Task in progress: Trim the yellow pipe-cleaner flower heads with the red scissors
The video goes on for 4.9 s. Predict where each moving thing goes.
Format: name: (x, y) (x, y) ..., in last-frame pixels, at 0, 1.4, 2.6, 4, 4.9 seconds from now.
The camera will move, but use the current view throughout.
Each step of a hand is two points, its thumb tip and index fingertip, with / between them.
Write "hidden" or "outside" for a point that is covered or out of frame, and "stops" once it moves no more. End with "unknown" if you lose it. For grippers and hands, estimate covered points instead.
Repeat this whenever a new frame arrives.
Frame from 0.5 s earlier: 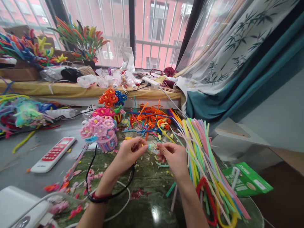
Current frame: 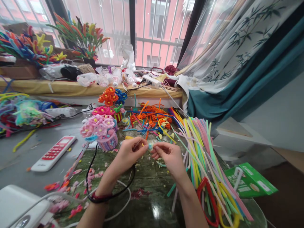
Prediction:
right hand: (152, 145)/(153, 149) (157, 142)/(154, 153) (149, 152)/(149, 156) (149, 153)/(150, 152) (157, 144)/(153, 151)

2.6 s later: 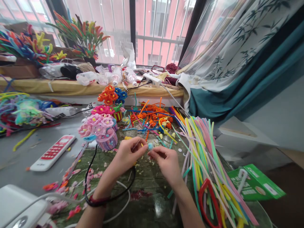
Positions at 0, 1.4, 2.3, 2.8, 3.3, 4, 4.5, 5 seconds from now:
small light blue pipe-cleaner bud: (150, 146) (153, 152) (150, 152) (150, 151) (150, 151) (149, 152) (161, 142) (161, 141)
left hand: (148, 146)/(145, 151) (149, 151)/(146, 156) (148, 150)/(145, 155) (148, 150)/(145, 156) (147, 150)/(144, 156) (148, 149)/(145, 154) (146, 145)/(145, 140) (142, 148)/(150, 140)
right hand: (149, 152)/(148, 156) (148, 154)/(149, 152) (156, 144)/(153, 151) (164, 141)/(152, 149) (162, 141)/(155, 138) (152, 154)/(152, 155) (161, 146)/(160, 149) (165, 144)/(163, 146)

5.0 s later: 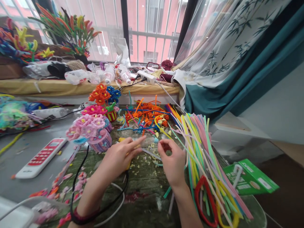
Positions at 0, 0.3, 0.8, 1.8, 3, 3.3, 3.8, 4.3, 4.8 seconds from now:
small light blue pipe-cleaner bud: (156, 141) (154, 142) (152, 142) (152, 141) (152, 140) (152, 144) (151, 147) (153, 149) (152, 151)
left hand: (136, 149)/(145, 140) (130, 148)/(141, 139) (128, 148)/(140, 138) (135, 151)/(150, 152) (134, 149)/(148, 151) (138, 146)/(147, 143) (150, 150)/(149, 148) (151, 149)/(151, 151) (152, 149)/(151, 152)
right hand: (160, 144)/(158, 146) (159, 145)/(156, 148) (157, 145)/(155, 149) (154, 147)/(153, 150) (156, 146)/(155, 148) (155, 145)/(155, 148) (154, 145)/(154, 146) (152, 147)/(151, 152) (153, 149)/(152, 153)

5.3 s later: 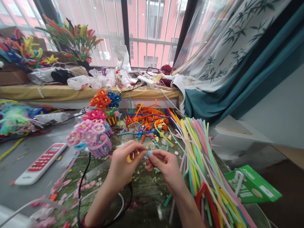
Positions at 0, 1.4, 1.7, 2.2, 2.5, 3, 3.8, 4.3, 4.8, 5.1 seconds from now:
small light blue pipe-cleaner bud: (149, 154) (176, 150) (176, 152) (176, 156) stops
left hand: (144, 151)/(145, 155) (142, 149)/(139, 157) stops
right hand: (148, 156)/(147, 156) (179, 152)/(176, 152) (175, 152)/(174, 148) (153, 152)/(151, 153) (152, 154)/(152, 154) (151, 155)/(152, 156) (174, 151)/(173, 152) (180, 151)/(179, 152) (177, 147)/(176, 147) (173, 147)/(174, 145)

